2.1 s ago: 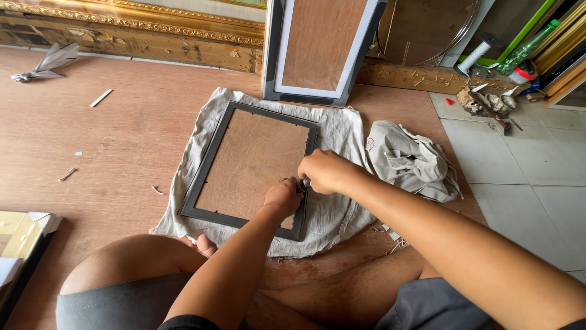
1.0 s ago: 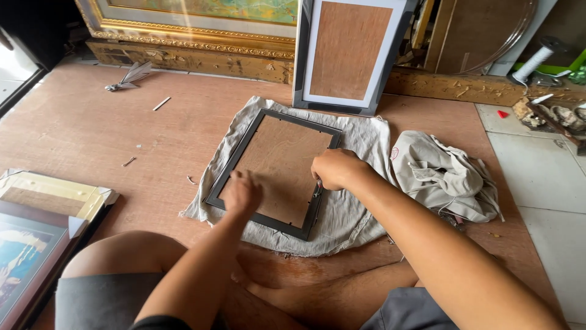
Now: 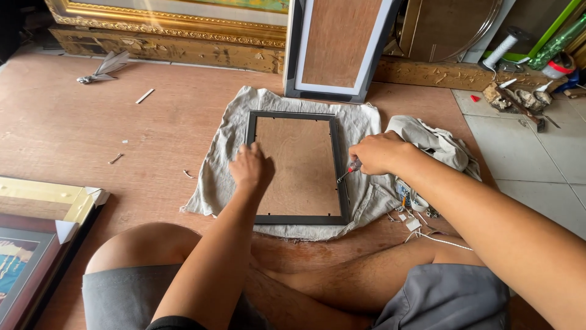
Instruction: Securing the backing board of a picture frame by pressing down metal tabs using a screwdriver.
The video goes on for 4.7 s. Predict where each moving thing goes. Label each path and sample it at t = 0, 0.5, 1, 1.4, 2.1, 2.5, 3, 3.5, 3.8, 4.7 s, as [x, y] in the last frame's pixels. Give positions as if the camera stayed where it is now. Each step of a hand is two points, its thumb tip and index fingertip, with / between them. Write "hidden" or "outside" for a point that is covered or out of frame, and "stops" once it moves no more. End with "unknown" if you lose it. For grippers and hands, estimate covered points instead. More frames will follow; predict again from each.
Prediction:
left hand: [272, 162]/[256, 150] [340, 203]/[338, 177] [338, 203]/[337, 179] [339, 206]/[338, 183] [337, 203]/[339, 184] [337, 205]/[336, 183] [337, 205]/[338, 181] [341, 206]/[338, 185] [338, 206]/[339, 184] [254, 168]/[239, 170]
right hand: [365, 166]/[355, 161] [363, 160]/[361, 165] [355, 162]/[352, 165] [368, 163]/[354, 157] [353, 161]/[351, 161] [360, 159]/[364, 167] [349, 161]/[352, 166] [360, 165]/[358, 174] [356, 169]/[352, 165] [343, 178]/[341, 176]

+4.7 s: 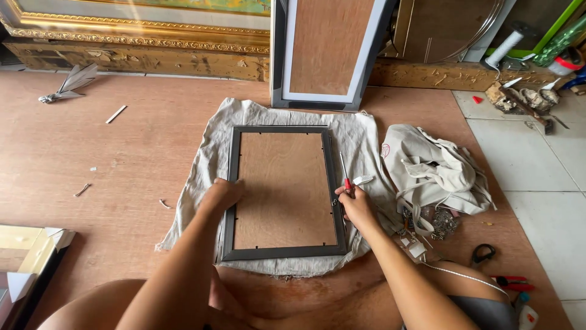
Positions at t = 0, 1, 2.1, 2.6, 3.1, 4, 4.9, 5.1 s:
dark picture frame with plywood backing: [284, 189] [296, 185] stops
screwdriver with red and clear handle: [347, 182] [359, 176] [343, 207] [340, 187] [336, 189] [330, 202] [341, 186] [340, 187]
small metal hanger with screw: hidden hidden hidden [319, 196] [320, 197] [307, 193] [320, 198] [321, 198]
left hand: [241, 188]/[226, 190] [308, 166]/[316, 180] [318, 205]/[316, 197] [319, 199]/[316, 190] [322, 199]/[317, 192] [313, 201]/[310, 190] [322, 202]/[314, 193] [323, 202]/[315, 194]
right hand: [339, 197]/[336, 193] [340, 181]/[337, 177] [340, 223]/[344, 224] [325, 198]/[325, 195] [321, 200]/[324, 198] [324, 213]/[331, 219] [323, 196]/[327, 194] [324, 198]/[326, 194]

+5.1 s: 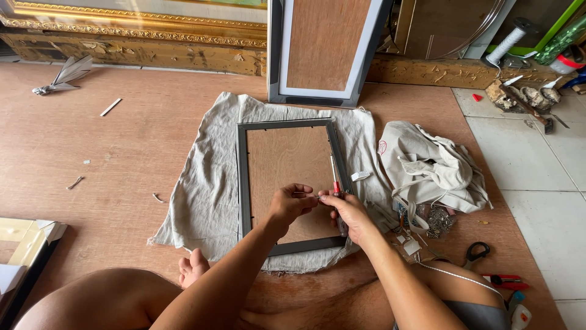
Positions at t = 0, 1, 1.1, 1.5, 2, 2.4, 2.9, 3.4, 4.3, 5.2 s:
screwdriver with red and clear handle: [336, 185] [330, 187] [333, 186] [367, 186] [356, 192] [366, 191] [293, 206] [273, 208] [262, 210] [256, 206]
small metal hanger with screw: [317, 196] [319, 196] [317, 195] [253, 175] [252, 202] [251, 207] [257, 211] [256, 211] stops
left hand: [319, 200]/[311, 192] [319, 197]/[312, 189] [316, 194]/[311, 187] [249, 177]/[250, 170] [249, 204]/[250, 200] [251, 203]/[252, 204] [252, 216]/[256, 209] [250, 214]/[255, 208] stops
right hand: [320, 196]/[323, 193] [320, 202]/[319, 196] [322, 200]/[320, 195] [351, 199]/[350, 189] [345, 209]/[342, 195] [351, 207]/[351, 191] [287, 222]/[286, 214] [290, 217]/[285, 204] [277, 216]/[273, 206] [274, 207]/[266, 198]

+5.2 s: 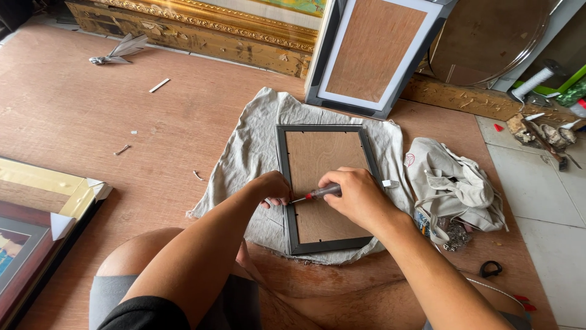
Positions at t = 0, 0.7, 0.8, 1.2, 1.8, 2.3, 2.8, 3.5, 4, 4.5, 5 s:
screwdriver with red and clear handle: [311, 194] [301, 189] [301, 189] [299, 190] [304, 198] stops
right hand: [328, 197]/[322, 188] [312, 187]/[302, 185] [313, 185]/[304, 183] [309, 188]/[301, 187] [305, 183]/[320, 184] [308, 178]/[315, 193] [316, 187]/[307, 191] [307, 186]/[319, 200] [307, 183]/[318, 198] [307, 186]/[299, 184] [314, 191]/[305, 193]

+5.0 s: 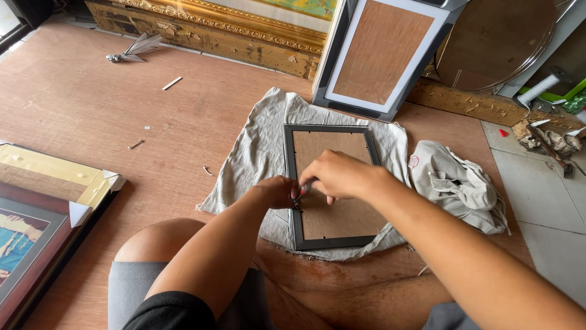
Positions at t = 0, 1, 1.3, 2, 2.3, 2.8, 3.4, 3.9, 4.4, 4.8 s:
left hand: [293, 206]/[294, 199] [292, 206]/[296, 200] [292, 206]/[295, 201] [295, 209]/[280, 207] [294, 210]/[284, 206] stops
right hand: [316, 187]/[307, 188] [321, 186]/[307, 192] [310, 177]/[322, 189] [327, 186]/[305, 177] [310, 177]/[325, 192] [307, 176]/[311, 181] [306, 172]/[312, 183] [303, 175]/[313, 181] [304, 180]/[300, 177] [322, 177]/[307, 181]

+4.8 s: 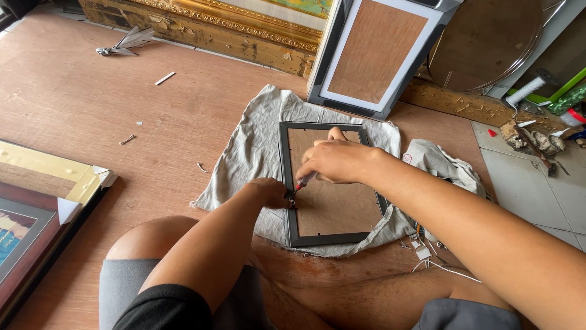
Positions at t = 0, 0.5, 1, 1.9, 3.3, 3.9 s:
right hand: [319, 176]/[305, 180] [323, 180]/[313, 167] [303, 175]/[305, 182] [298, 185]/[298, 184] [309, 188]/[300, 185] [311, 183]/[315, 190]

